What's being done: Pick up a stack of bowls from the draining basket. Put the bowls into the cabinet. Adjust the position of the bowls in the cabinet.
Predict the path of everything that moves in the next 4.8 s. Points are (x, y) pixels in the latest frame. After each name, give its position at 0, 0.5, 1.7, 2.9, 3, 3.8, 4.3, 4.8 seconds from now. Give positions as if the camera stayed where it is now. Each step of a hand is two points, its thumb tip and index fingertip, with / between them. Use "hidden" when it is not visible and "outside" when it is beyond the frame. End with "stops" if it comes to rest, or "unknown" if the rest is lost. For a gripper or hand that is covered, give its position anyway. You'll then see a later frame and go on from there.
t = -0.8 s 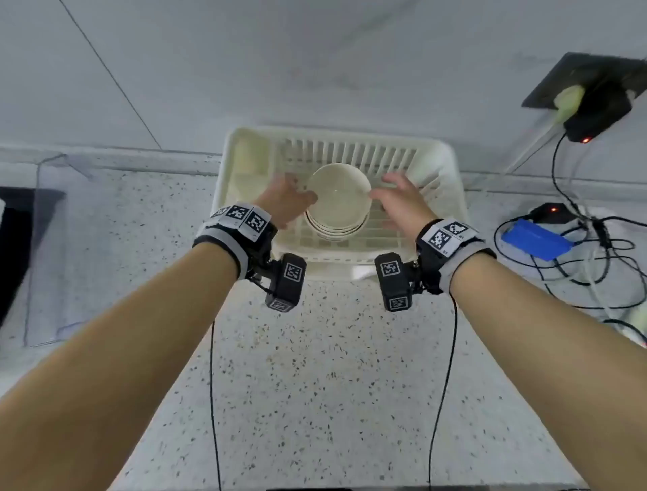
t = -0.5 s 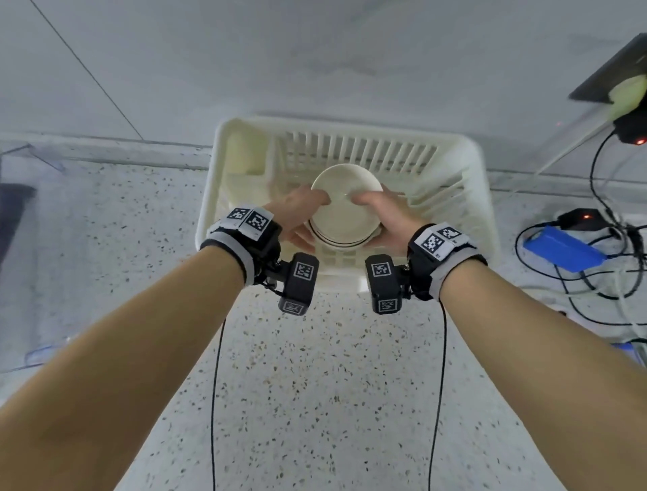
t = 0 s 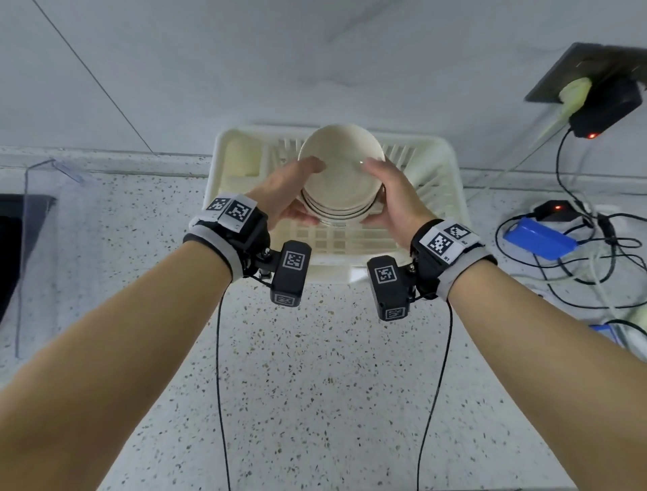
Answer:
stack of white bowls: (341, 173) (477, 378) outside (340, 389) (338, 386) (339, 391) (342, 386) (342, 392)
left hand: (324, 167)/(316, 175) (468, 362)/(434, 377) outside (329, 391)/(328, 393) (328, 389)/(327, 386) (342, 402)/(332, 370) (344, 393)/(337, 369) (345, 395)/(337, 367)
right hand: (361, 161)/(354, 156) (572, 346)/(471, 306) outside (352, 382)/(348, 371) (350, 378)/(346, 369) (333, 405)/(349, 360) (337, 390)/(355, 355) (335, 408)/(352, 363)

